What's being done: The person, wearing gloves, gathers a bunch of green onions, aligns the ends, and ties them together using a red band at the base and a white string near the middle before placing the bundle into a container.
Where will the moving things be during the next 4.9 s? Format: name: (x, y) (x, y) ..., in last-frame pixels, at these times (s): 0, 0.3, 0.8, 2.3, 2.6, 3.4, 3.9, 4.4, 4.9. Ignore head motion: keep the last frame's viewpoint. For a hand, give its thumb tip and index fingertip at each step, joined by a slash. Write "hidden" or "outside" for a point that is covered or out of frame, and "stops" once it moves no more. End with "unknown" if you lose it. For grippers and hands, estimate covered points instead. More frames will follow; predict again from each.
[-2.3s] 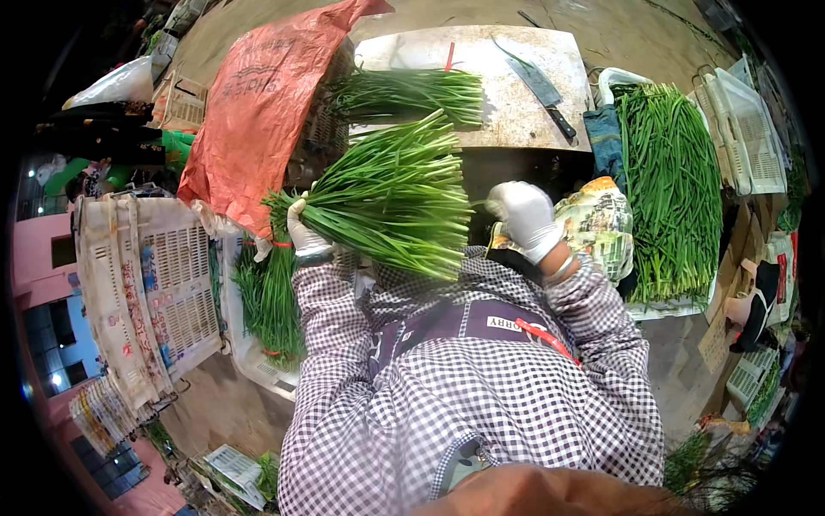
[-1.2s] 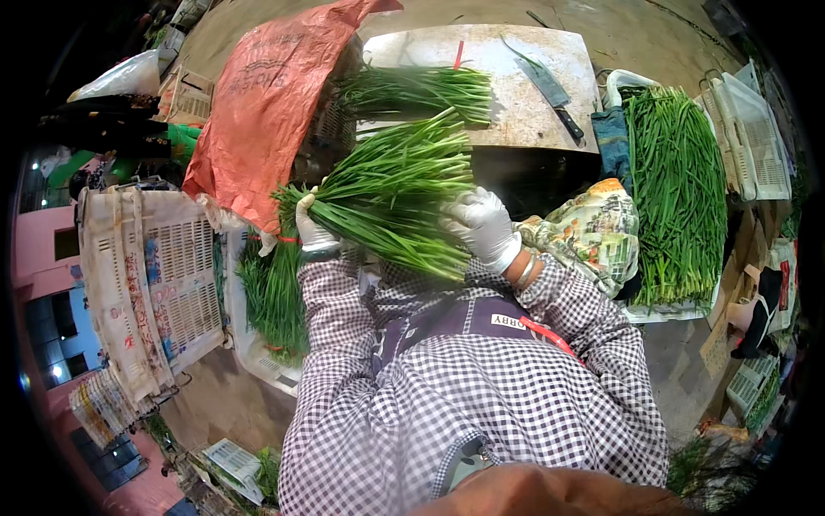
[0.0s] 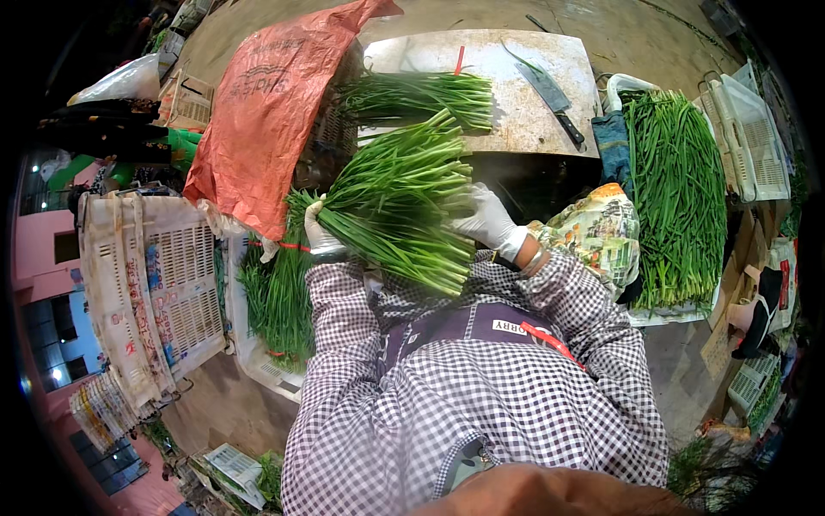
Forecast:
large bunch of green onions: (397, 204) (396, 205) (395, 206) (386, 214) (390, 216) (392, 219) (388, 220) stops
left hand: (319, 204)/(327, 193) (318, 204)/(325, 193) (319, 203)/(325, 195) (299, 212)/(305, 203) (303, 210)/(308, 202) (306, 207)/(310, 197) (307, 203)/(313, 194) (309, 207)/(313, 197) (309, 209)/(312, 200)
right hand: (450, 220)/(447, 198) (446, 221)/(446, 206) (459, 227)/(460, 219) (465, 181)/(457, 186) (516, 194)/(521, 193) (537, 211)/(540, 208) (462, 197)/(444, 186) (448, 210)/(455, 209) (513, 208)/(509, 204)

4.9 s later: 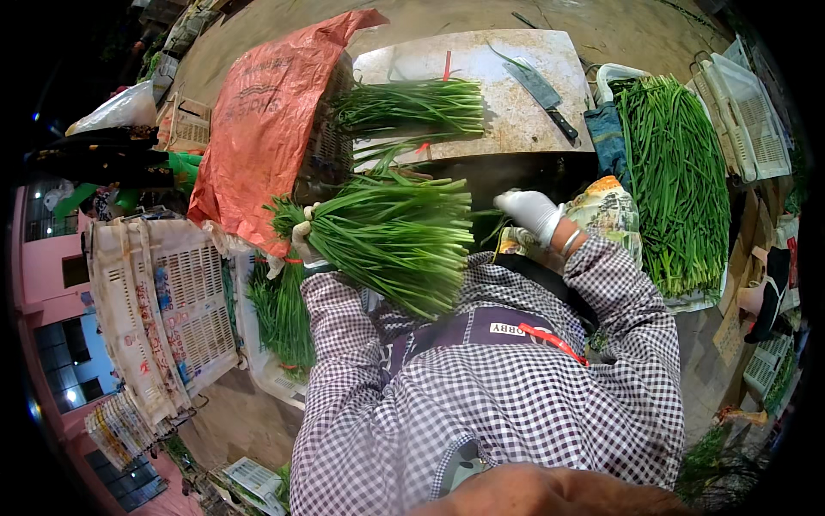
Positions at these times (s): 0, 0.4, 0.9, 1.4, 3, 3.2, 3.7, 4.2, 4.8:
left hand: (307, 226)/(310, 218) (308, 225)/(310, 216) (302, 228)/(307, 216) (302, 231)/(306, 223) (287, 233)/(292, 229) (286, 232)/(292, 228) (284, 231)/(290, 228) (294, 231)/(299, 231) (293, 238)/(299, 233)
right hand: (509, 210)/(505, 206) (458, 212)/(456, 198) (452, 210)/(457, 189) (527, 185)/(528, 182) (471, 242)/(464, 234) (448, 245)/(441, 230) (450, 215)/(456, 210) (427, 187)/(420, 188) (512, 209)/(515, 199)

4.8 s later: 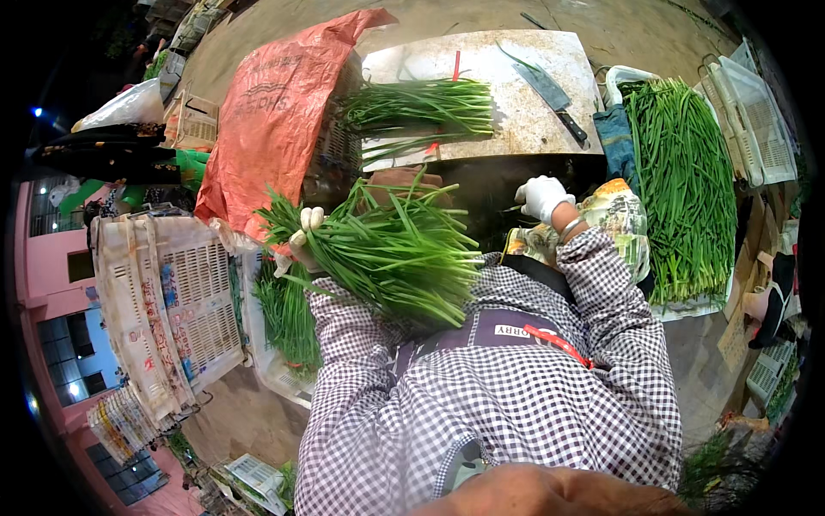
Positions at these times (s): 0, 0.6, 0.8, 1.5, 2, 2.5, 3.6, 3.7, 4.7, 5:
left hand: (302, 235)/(307, 231) (299, 240)/(306, 238) (299, 246)/(308, 239) (295, 245)/(304, 239) (303, 243)/(310, 239) (307, 235)/(312, 230) (299, 236)/(310, 225) (290, 246)/(306, 234) (292, 258)/(301, 247) (293, 257)/(301, 245)
right hand: (522, 210)/(525, 200) (433, 192)/(433, 191) (446, 202)/(453, 200) (443, 224)/(443, 229) (446, 233)/(441, 230) (463, 187)/(457, 167) (332, 208)/(297, 199) (326, 176)/(294, 148) (447, 191)/(440, 181) (443, 186)/(449, 182)

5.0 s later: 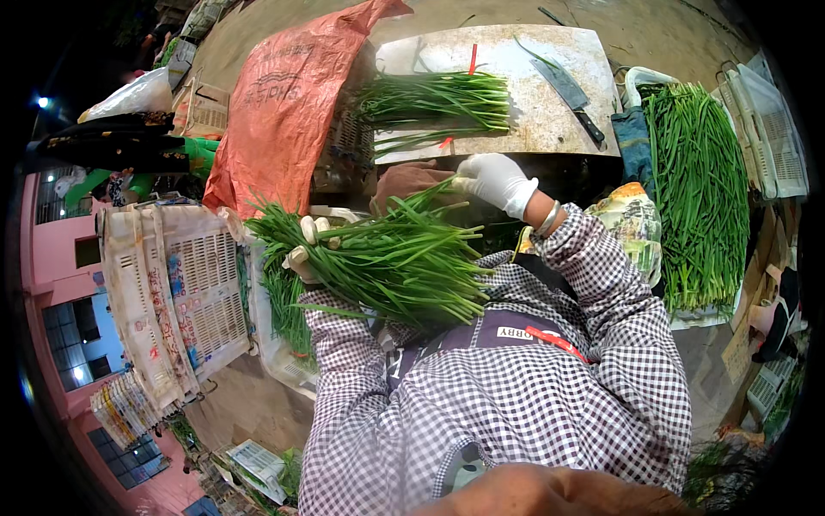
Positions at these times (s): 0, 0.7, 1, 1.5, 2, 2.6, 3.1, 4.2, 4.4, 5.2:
large bunch of green onions: (389, 259) (391, 262) (390, 260) (389, 232) (499, 173) (648, 157) (656, 181) (655, 176) (652, 173) (660, 175)
left hand: (302, 252)/(310, 240) (306, 245)/(316, 237) (311, 242)/(323, 232) (368, 198)/(373, 182) (519, 142)/(492, 116) (497, 183)/(495, 178) (554, 186)/(555, 145) (570, 202)/(570, 191) (573, 205)/(570, 197) (557, 218)/(558, 199)
right hand: (457, 184)/(463, 180) (425, 210)/(440, 210) (402, 201)/(384, 199) (400, 264)/(371, 200) (476, 171)/(469, 129) (719, 145)/(706, 120) (725, 164)/(718, 144) (718, 152)/(711, 133) (711, 148)/(705, 129) (731, 161)/(723, 142)

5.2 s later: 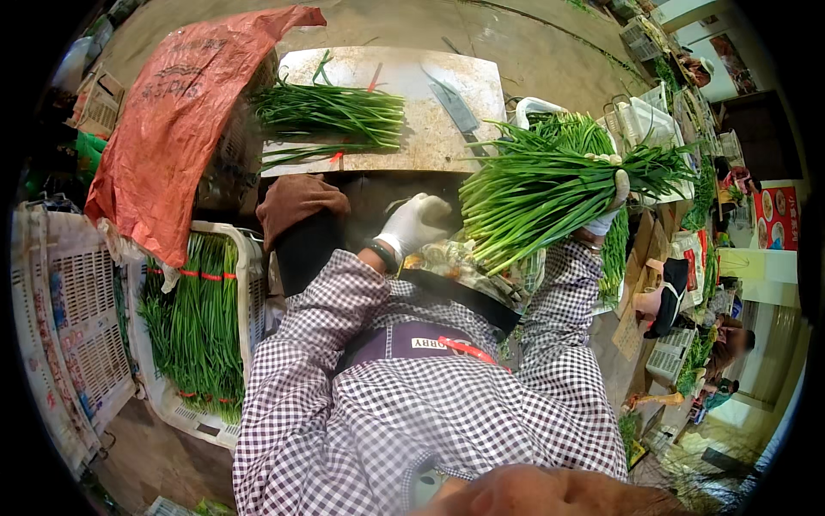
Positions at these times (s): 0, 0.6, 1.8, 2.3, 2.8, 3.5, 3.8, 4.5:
large bunch of green onions: (550, 188) (540, 185) (540, 181) (536, 181) (539, 181) (533, 181) (533, 182) (539, 186)
left hand: (447, 231)/(448, 213) (461, 211)/(470, 206) (458, 209)/(462, 210) (461, 217)/(466, 208) (448, 219)/(448, 215) (460, 224)/(457, 218) (458, 229)/(456, 221) (435, 239)/(432, 236)
right hand: (620, 174)/(613, 160) (608, 167)/(598, 153) (611, 164)/(598, 149) (604, 162)/(591, 146) (608, 163)/(599, 147) (597, 160)/(590, 146) (598, 162)/(592, 148) (602, 166)/(594, 153)

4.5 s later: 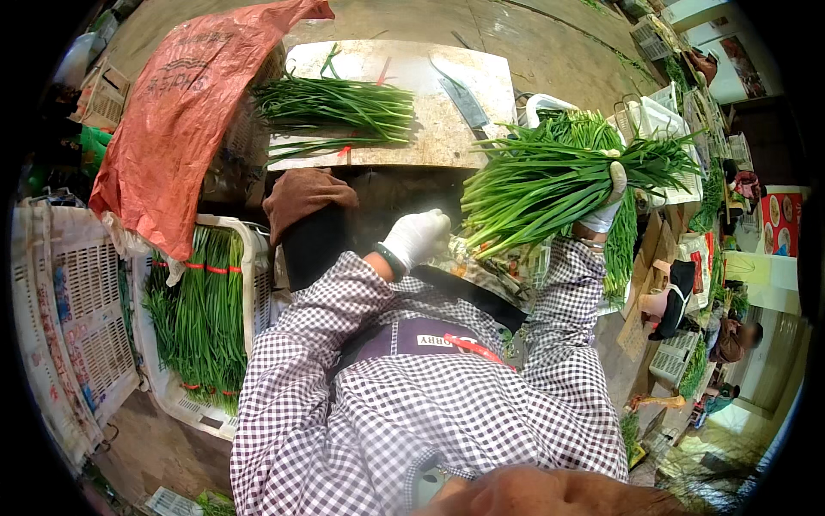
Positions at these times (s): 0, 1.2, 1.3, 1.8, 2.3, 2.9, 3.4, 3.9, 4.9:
large bunch of green onions: (550, 184) (548, 185) (547, 185) (551, 184) (542, 182) (547, 184) (561, 202) (548, 204) (530, 198)
left hand: (444, 235)/(441, 231) (469, 227)/(469, 219) (469, 230)/(467, 221) (426, 239)/(418, 237) (464, 225)/(463, 216) (406, 245)/(402, 243) (416, 252)/(405, 239) (459, 212)/(470, 210) (477, 198)/(493, 179)
right hand: (614, 166)/(607, 152) (612, 164)/(601, 150) (613, 163)/(600, 147) (619, 163)/(607, 149) (603, 159)/(589, 145) (609, 165)/(605, 150) (633, 198)/(630, 183) (625, 193)/(622, 179) (594, 177)/(571, 167)

